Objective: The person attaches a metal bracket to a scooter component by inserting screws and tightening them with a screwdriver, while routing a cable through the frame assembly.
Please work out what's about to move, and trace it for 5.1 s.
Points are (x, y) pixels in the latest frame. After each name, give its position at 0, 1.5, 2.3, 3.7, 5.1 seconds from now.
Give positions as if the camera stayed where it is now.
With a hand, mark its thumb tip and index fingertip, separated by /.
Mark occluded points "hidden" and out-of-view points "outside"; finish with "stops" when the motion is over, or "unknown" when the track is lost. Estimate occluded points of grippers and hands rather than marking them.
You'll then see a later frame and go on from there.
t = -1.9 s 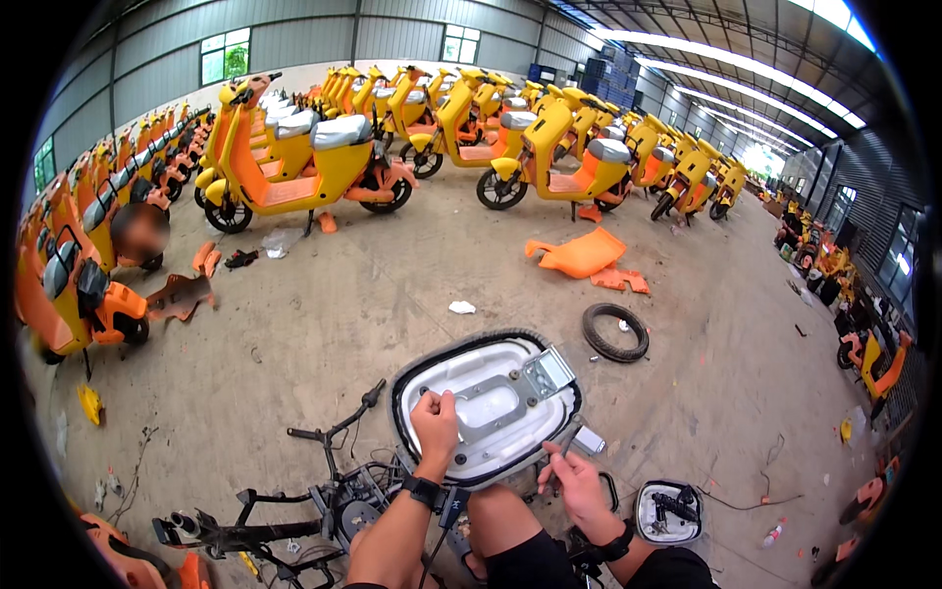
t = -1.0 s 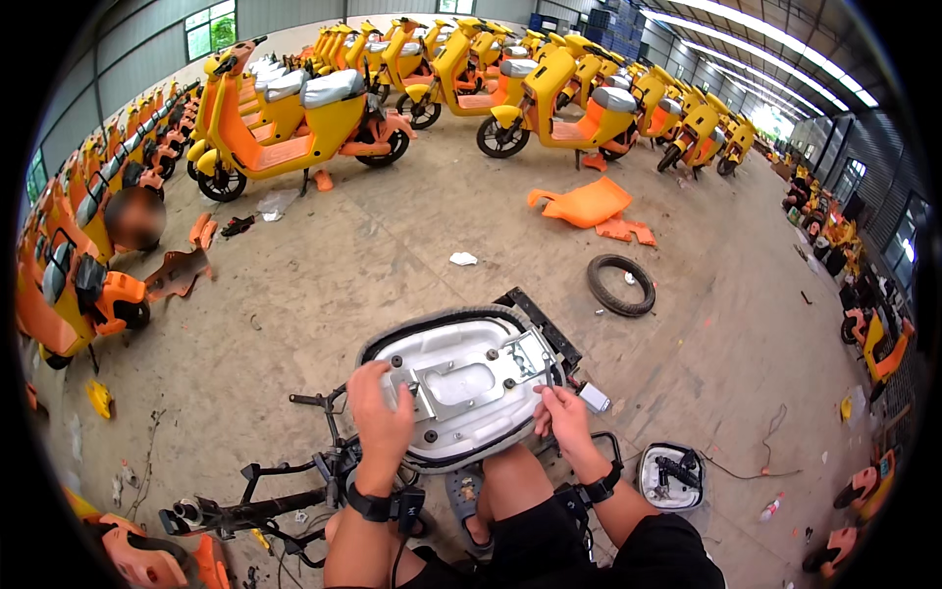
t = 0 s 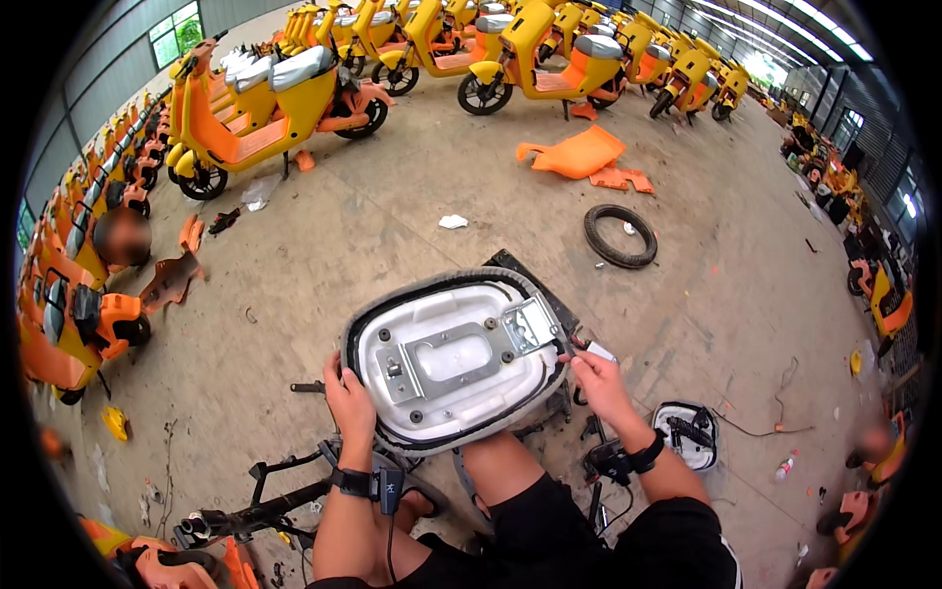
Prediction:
small metal wrench: (567, 346) (526, 330) (513, 321) (474, 321) (465, 312)
left hand: (344, 370)/(336, 353) (397, 364)/(393, 349) (518, 342)/(516, 341) (477, 321)/(447, 317) (472, 312)/(445, 307)
right hand: (573, 359)/(563, 356) (528, 342)/(526, 327) (515, 338)/(510, 329) (528, 320)/(541, 290) (519, 318)/(537, 287)

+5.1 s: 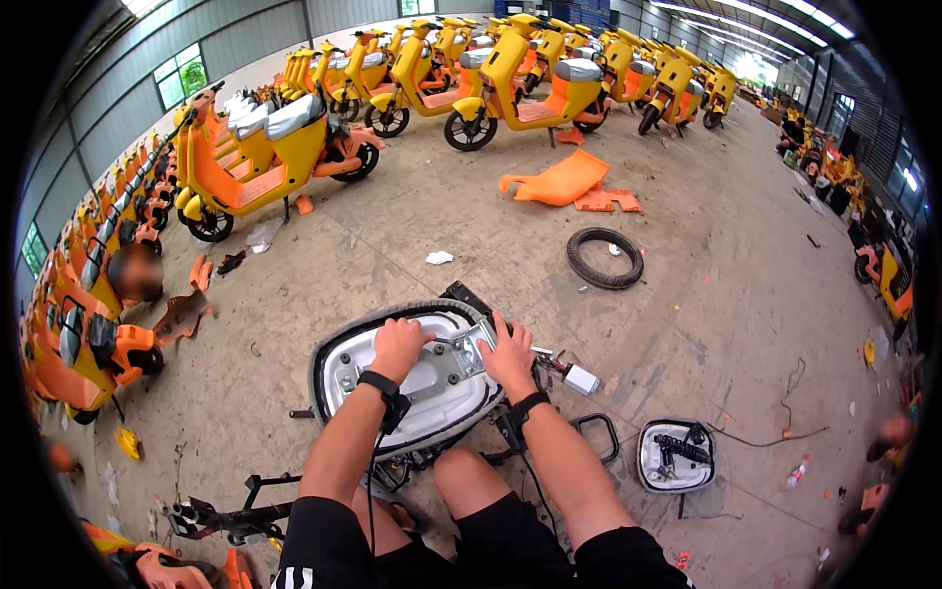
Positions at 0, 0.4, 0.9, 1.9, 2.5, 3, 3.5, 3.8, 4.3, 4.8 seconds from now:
left hand: (435, 339)/(412, 336) (438, 346)/(411, 342) (441, 347)/(416, 342) (435, 376)/(405, 340) (442, 376)/(407, 342) (445, 376)/(410, 343) (444, 374)/(412, 342) (440, 382)/(409, 344) (432, 381)/(404, 346) (429, 381)/(404, 347)
right hand: (481, 344)/(498, 314) (481, 346)/(502, 315) (485, 346)/(505, 316) (473, 344)/(497, 314) (476, 341)/(501, 312) (494, 364)/(523, 338) (472, 409)/(509, 383) (460, 401)/(495, 386) (463, 400)/(488, 381) (461, 399)/(486, 379)

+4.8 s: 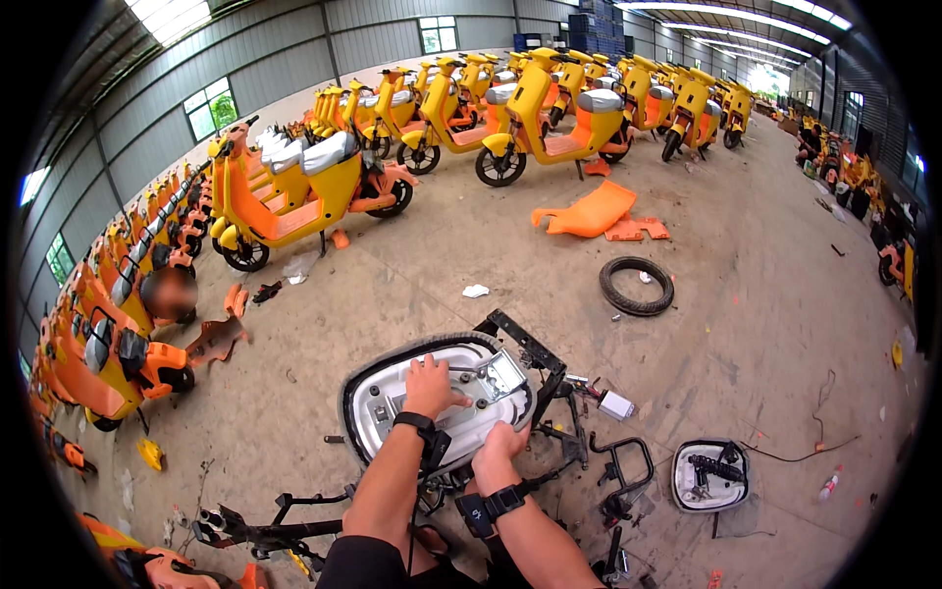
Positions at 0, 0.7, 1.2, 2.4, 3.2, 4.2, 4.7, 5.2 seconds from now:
scooter seat with white underside and metal bracket: (437, 403) (434, 408) (449, 400) (446, 383) (455, 385) stops
small metal wrench: (456, 370) (431, 363) (431, 363) (431, 363) (450, 346) (454, 343) stops
left hand: (467, 405)/(443, 373) (351, 432)/(338, 428) (365, 419)/(368, 420) (375, 412)/(382, 417) (374, 414)/(375, 417) (388, 431)/(380, 418) (395, 423)/(381, 414) (380, 417)/(384, 423)
right hand: (498, 422)/(523, 403) (517, 425)/(539, 405) (559, 396)/(558, 372) (494, 345)/(487, 327) (464, 369)/(465, 340) (849, 497)/(846, 499) (780, 69)/(774, 63) (433, 339)/(442, 330)

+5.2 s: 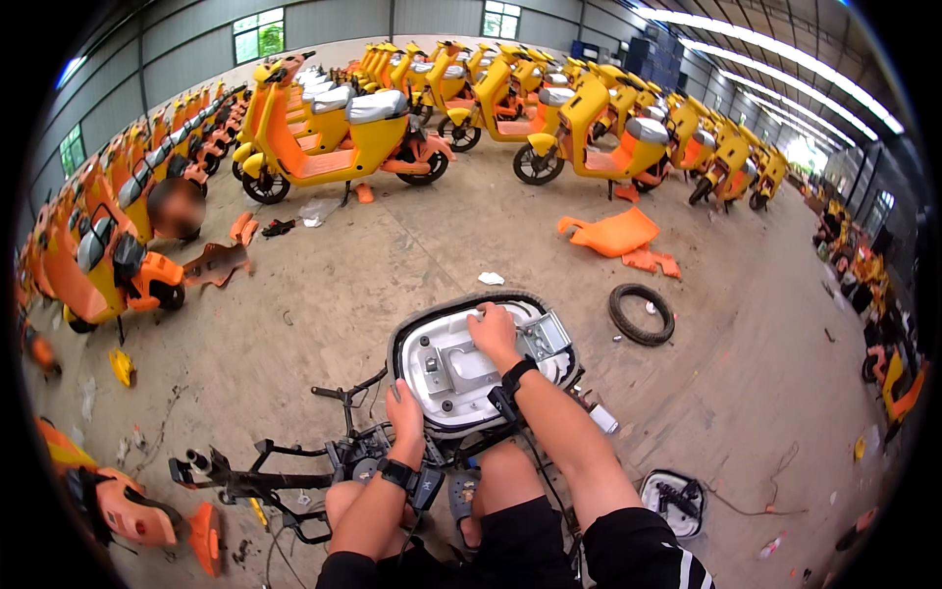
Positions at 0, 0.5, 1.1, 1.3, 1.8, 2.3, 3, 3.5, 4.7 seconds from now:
small metal wrench: (496, 320) (494, 319) (496, 322) (495, 321) (499, 321) (499, 321) (500, 336) (551, 355) (502, 383)
left hand: (399, 379)/(397, 385) (393, 381)/(398, 384) (396, 382)/(408, 383) (396, 381)/(407, 382) (401, 379)/(408, 382) (398, 379)/(411, 382) (403, 378)/(413, 382) (406, 381)/(415, 385) (470, 387)/(485, 389)
right hand: (470, 314)/(479, 307) (468, 310)/(479, 314) (471, 314)/(474, 324) (467, 309)/(473, 321) (474, 311)/(479, 324) (474, 312)/(479, 324) (479, 338)/(486, 343) (561, 367)/(561, 362) (516, 410)/(528, 403)

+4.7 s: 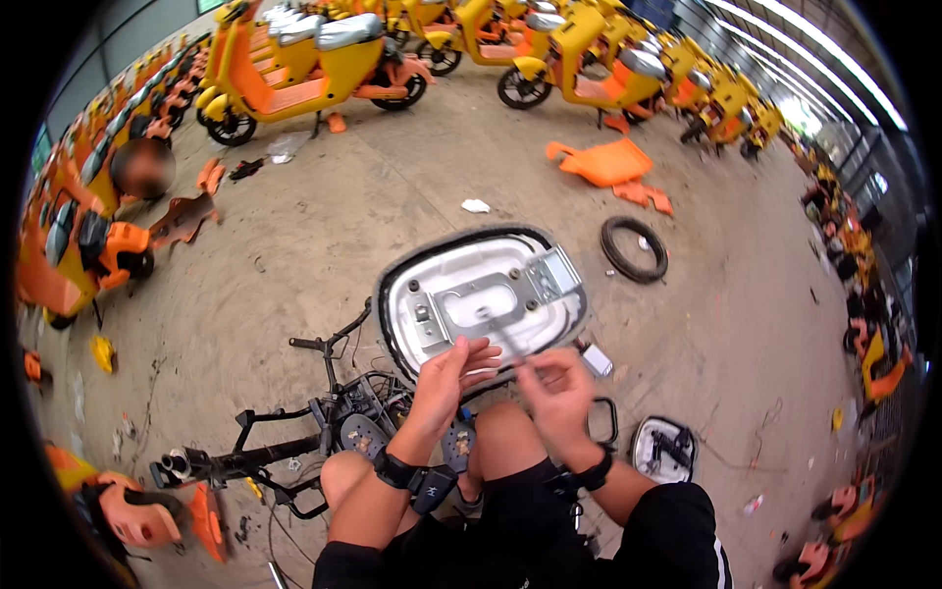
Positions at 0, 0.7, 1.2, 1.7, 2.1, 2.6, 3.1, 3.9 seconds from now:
scooter seat with white underside and metal bracket: (480, 305) (480, 305) (462, 308) (455, 312) (453, 308) (459, 302) (452, 309) (450, 305)
small metal wrench: (505, 339) (476, 336) (505, 285) (505, 265) (504, 272) (528, 292) (509, 253) (519, 261)
left hand: (467, 343)/(484, 344) (481, 353)/(488, 342) (517, 285)/(497, 300) (512, 265)/(486, 272) (513, 273)/(486, 283) (540, 285)/(538, 299) (522, 242)/(522, 250) (521, 271)/(517, 263)
right hand: (522, 371)/(536, 363) (534, 409)/(537, 402) (580, 286)/(569, 288) (577, 294)/(569, 294) (573, 279)/(566, 286) (571, 279)/(562, 281) (575, 290)/(563, 295) (579, 288)/(565, 294)

